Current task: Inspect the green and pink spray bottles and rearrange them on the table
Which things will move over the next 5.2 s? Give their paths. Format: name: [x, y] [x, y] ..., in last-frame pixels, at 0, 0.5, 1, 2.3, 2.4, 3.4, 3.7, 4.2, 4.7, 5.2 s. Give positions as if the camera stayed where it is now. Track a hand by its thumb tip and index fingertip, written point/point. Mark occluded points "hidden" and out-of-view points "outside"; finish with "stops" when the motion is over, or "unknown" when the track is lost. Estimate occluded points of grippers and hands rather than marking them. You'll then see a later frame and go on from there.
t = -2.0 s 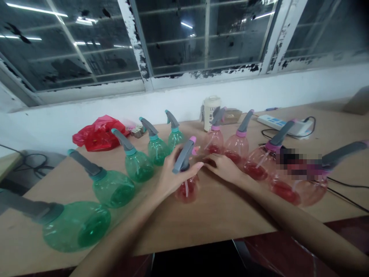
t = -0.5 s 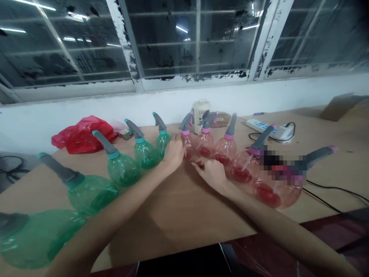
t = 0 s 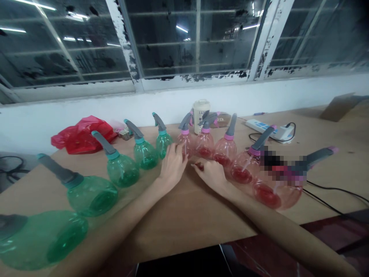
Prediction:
pink spray bottle: [205, 142] [206, 140] [207, 142] [203, 154] [200, 157] [162, 188] [162, 200] [167, 207] [168, 212] [168, 212]
left hand: [185, 154]/[186, 144] [205, 144]/[204, 130] [212, 141]/[204, 127] [208, 158]/[198, 143] [204, 161]/[195, 145] [170, 171]/[169, 158] [158, 162]/[164, 166] [157, 159]/[172, 163] [157, 159]/[176, 165] [158, 159]/[176, 165]
right hand: [196, 165]/[197, 166] [202, 163]/[203, 162] [207, 161]/[209, 159] [202, 172]/[212, 177] [202, 175]/[212, 179] [178, 195]/[179, 178] [186, 174]/[189, 172] [191, 166]/[194, 169] [194, 163]/[197, 167] [194, 163]/[197, 167]

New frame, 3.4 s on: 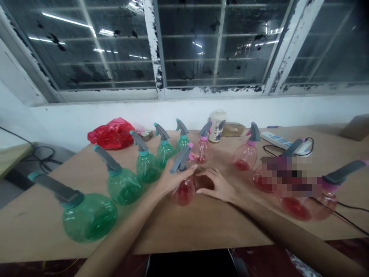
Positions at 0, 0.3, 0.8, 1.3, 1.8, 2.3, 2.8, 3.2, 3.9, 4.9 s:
pink spray bottle: [184, 185] [185, 194] [188, 202] [188, 206] [188, 206] [185, 208] [186, 205] [186, 205] [184, 210] [188, 208]
left hand: [196, 169]/[194, 157] [188, 159]/[191, 164] [184, 157]/[196, 162] [184, 157]/[199, 164] [184, 158]/[199, 165] [188, 161]/[192, 173] [182, 155]/[197, 165] [182, 156]/[198, 165] [186, 159]/[193, 174] [185, 159]/[200, 168]
right hand: [198, 193]/[198, 178] [205, 174]/[207, 174] [210, 168]/[212, 171] [213, 165]/[215, 169] stops

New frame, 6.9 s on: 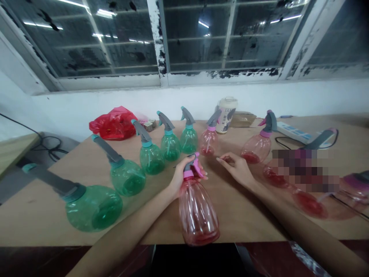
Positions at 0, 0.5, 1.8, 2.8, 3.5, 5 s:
pink spray bottle: [197, 206] [197, 192] [235, 143] [236, 143] [236, 143] [251, 134]
pink spray bottle: [258, 145] [258, 145] [258, 145] hidden [299, 177] [211, 190]
left hand: [194, 155]/[202, 167] [190, 146]/[201, 152] [216, 184]/[213, 172] [214, 183]/[212, 177] [245, 142]/[229, 131] [224, 175]/[226, 160]
right hand: [220, 160]/[220, 162] [217, 184]/[216, 172] [227, 150]/[241, 139] unknown

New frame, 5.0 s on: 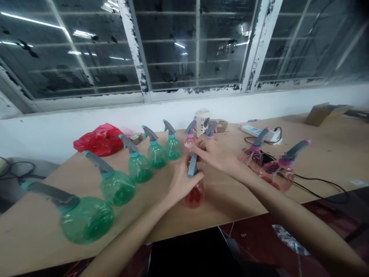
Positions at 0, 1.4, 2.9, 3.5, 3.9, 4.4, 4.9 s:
pink spray bottle: [210, 138] [209, 148] stops
pink spray bottle: [193, 187] [182, 205] [182, 207] [186, 209] [185, 210] [185, 212] [185, 206]
left hand: [200, 172]/[200, 160] [178, 161]/[181, 168] [177, 160]/[187, 168] [179, 163]/[192, 170] [180, 163]/[192, 169] [181, 165]/[188, 172] [178, 163]/[189, 167]
right hand: [189, 145]/[194, 150] [195, 176]/[196, 167] [197, 172]/[199, 172] [199, 173]/[198, 172] [200, 172]/[199, 173] [199, 170]/[200, 172] [200, 169]/[202, 171]

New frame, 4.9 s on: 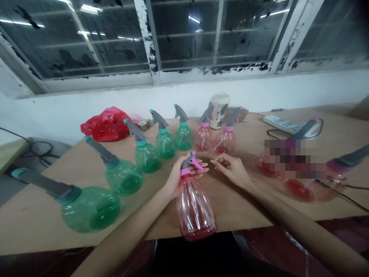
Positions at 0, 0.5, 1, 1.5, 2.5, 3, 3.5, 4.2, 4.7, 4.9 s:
pink spray bottle: [194, 202] [194, 206] [197, 205] [197, 202] [197, 210] [199, 192] [237, 170] [251, 145] stops
left hand: [190, 154]/[202, 159] [191, 155]/[205, 162] [191, 157]/[200, 163] [188, 154]/[200, 160] [192, 158]/[199, 166] [191, 146]/[199, 151] [256, 176]/[238, 138] [227, 182]/[221, 162] [229, 187]/[225, 170] [227, 190]/[224, 172]
right hand: [214, 162]/[215, 165] [214, 164]/[215, 166] [213, 164]/[215, 167] [213, 165]/[212, 164] [206, 179]/[200, 170] [218, 199]/[215, 178] [225, 186]/[237, 165] [241, 152]/[261, 140] [287, 150]/[307, 140] [283, 145]/[303, 136]

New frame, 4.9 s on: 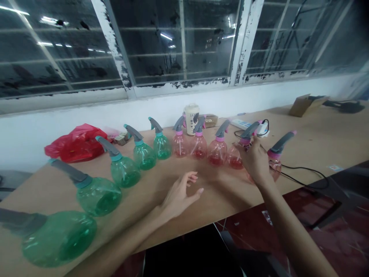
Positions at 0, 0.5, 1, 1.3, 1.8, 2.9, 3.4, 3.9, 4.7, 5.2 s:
pink spray bottle: [239, 153] [242, 144] [224, 162] [188, 185] [175, 191] [171, 209] [171, 216] [171, 214] stops
left hand: [201, 191]/[198, 175] [201, 195]/[199, 181] [196, 190]/[194, 182] [190, 185]/[176, 157] [184, 171]/[181, 157] [165, 162]/[178, 166] [162, 162]/[178, 166] [161, 163]/[171, 170] [162, 162]/[176, 167] [162, 163]/[176, 167]
right hand: [240, 145]/[252, 136] [243, 137]/[247, 132] [220, 167]/[223, 154] [187, 184]/[188, 176] [175, 191]/[173, 174] [184, 170]/[187, 173] [183, 174]/[183, 173] [177, 180]/[177, 177] [179, 179]/[175, 174] [181, 176]/[179, 175]

